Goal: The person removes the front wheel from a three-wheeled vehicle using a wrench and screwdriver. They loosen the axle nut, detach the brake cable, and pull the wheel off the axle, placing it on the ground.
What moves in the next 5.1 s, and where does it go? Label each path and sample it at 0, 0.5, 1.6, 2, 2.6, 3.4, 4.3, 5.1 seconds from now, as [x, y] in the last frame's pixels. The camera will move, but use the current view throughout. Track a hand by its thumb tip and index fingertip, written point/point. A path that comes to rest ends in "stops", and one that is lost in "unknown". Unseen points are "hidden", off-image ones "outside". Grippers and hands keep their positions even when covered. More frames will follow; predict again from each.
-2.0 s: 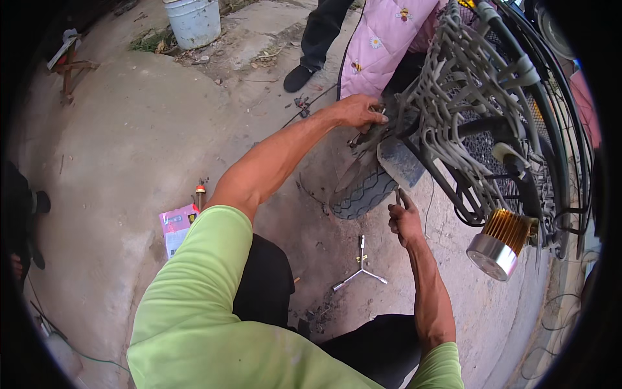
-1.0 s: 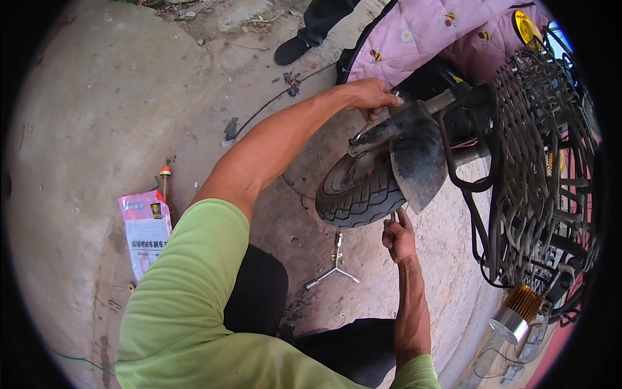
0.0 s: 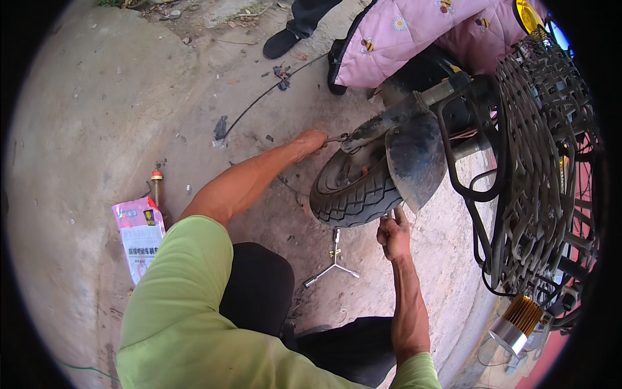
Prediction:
large silver open-end wrench: [331, 140] [373, 131] [358, 118] [323, 147] [347, 111] [352, 109] [359, 117] [368, 125]
left hand: [326, 133]/[324, 144] [382, 136]/[384, 122] [384, 95]/[372, 94] [307, 147]/[308, 153] [365, 90]/[345, 95] [368, 90]/[357, 84] [385, 93]/[372, 89] [375, 140]/[374, 121]

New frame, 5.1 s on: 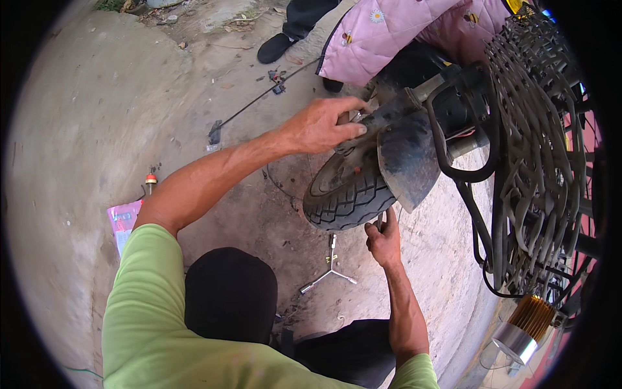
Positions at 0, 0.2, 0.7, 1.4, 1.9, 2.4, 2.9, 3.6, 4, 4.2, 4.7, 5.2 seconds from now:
large silver open-end wrench: [354, 117] [330, 101] [313, 150] [315, 123] [307, 140] [319, 113] [313, 118] [326, 122] [304, 121] [227, 152] [127, 233] [130, 234]
pink plastic package: [122, 224] [122, 224] [122, 224] [122, 224] [122, 224] [122, 224] [122, 224] [122, 224] [122, 224] [122, 224] [122, 224] [111, 272]
left hand: [361, 131]/[361, 113] [340, 81]/[325, 80] [305, 168]/[303, 161] [303, 114]/[302, 117] [313, 140]/[313, 135] [316, 89]/[320, 97] [327, 128]/[327, 122] [340, 130]/[333, 133] [320, 129]/[312, 132] [235, 168]/[228, 159] [137, 235]/[128, 226] [156, 238]/[134, 232]
right hand: [370, 225]/[384, 200] [364, 219]/[380, 194] [365, 226]/[383, 199] [366, 228]/[384, 201] [366, 224]/[381, 199] [368, 224]/[384, 196] [369, 226]/[387, 200] [370, 224]/[382, 198] [368, 219]/[376, 197] [374, 222]/[383, 201] [372, 219]/[380, 199] [375, 214]/[377, 217]

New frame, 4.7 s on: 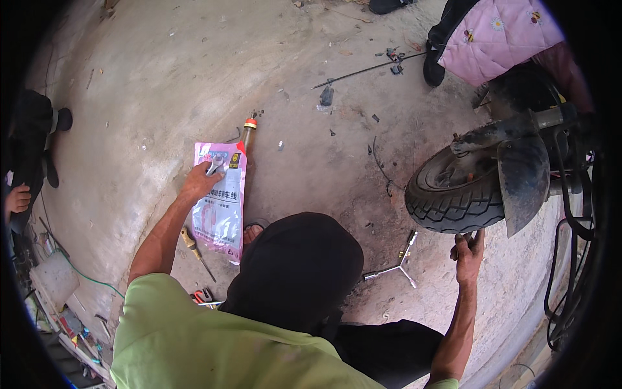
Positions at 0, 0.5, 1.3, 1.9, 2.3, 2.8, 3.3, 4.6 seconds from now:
large silver open-end wrench: [212, 169] [217, 171] [202, 159] [190, 149] [388, 137] [447, 134] [443, 124] [365, 187]
small silver open-end wrench: [468, 239] [466, 240] [467, 233] [469, 232] [463, 231] [472, 232] [469, 233] [376, 231]
pink plastic package: [219, 201] [220, 203] [229, 193] [218, 146] stops
small oil bottle with orange cap: [249, 131] [249, 131] [221, 114] [207, 102] stops
left hand: [222, 174]/[214, 163] [243, 183]/[220, 170] [240, 159]/[214, 157] [189, 135]/[193, 135] [378, 151]/[384, 151] [435, 152]/[434, 146] [433, 145]/[431, 140] [413, 176]/[409, 159]
right hand: [460, 236]/[473, 218] [465, 232]/[465, 236] [464, 230]/[464, 233] [468, 230]/[462, 226] [462, 234]/[454, 228] [467, 241]/[460, 235] [464, 243]/[457, 238] [482, 211]/[473, 203]

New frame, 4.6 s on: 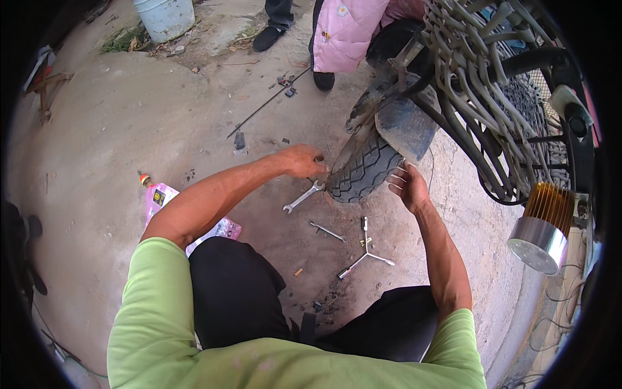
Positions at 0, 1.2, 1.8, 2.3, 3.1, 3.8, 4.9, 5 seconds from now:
long metal axle bolt: hidden hidden hidden hidden [410, 170] [428, 197] [401, 186] [401, 186]
left hand: [324, 169]/[318, 158] [373, 124]/[371, 131] [387, 180]/[369, 140] [384, 175]/[367, 140] [386, 174]/[365, 142] [387, 174]/[364, 139] [368, 165]/[363, 127] [369, 164]/[364, 127]
right hand: [406, 165]/[396, 164] [403, 155]/[399, 166] [404, 153]/[394, 159] [405, 160]/[399, 168] [417, 165]/[413, 175] [446, 205]/[444, 214] [419, 190]/[416, 200] [418, 190]/[416, 200]

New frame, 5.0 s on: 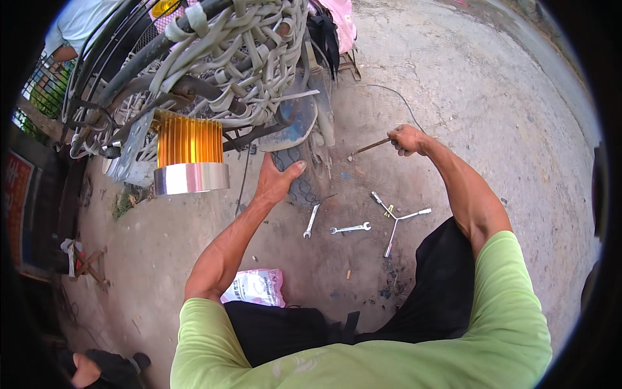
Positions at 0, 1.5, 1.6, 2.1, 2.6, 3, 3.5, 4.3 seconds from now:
front wheel with black tire: [295, 175] [300, 180] [300, 180] [299, 179] [304, 184] [304, 176] [302, 177] [301, 181]
left hand: [302, 163]/[284, 141] [302, 157]/[291, 137] [301, 156]/[290, 135] [299, 158]/[291, 142] [306, 158]/[300, 145] [310, 152]/[292, 129] stops
right hand: [389, 135]/[395, 144] [326, 167]/[326, 173] [325, 167]/[327, 174] [326, 167]/[326, 171] [332, 165]/[329, 168] [340, 162]/[341, 165] stops

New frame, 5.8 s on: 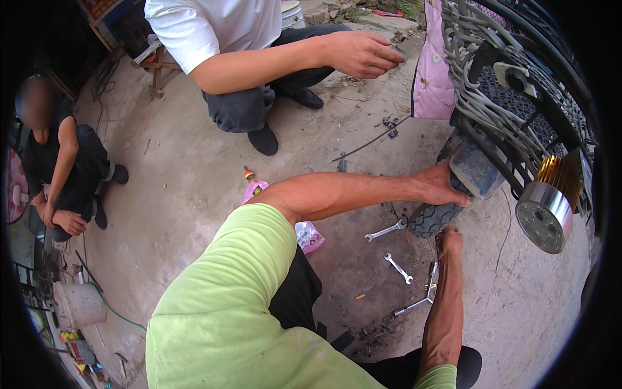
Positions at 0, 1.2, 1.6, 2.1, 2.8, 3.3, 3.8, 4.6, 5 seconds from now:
right hand: [446, 223]/[443, 227] [445, 223]/[445, 226] [447, 223]/[445, 226] [444, 222]/[442, 224] [433, 214]/[429, 218] [436, 217]/[431, 220] stops

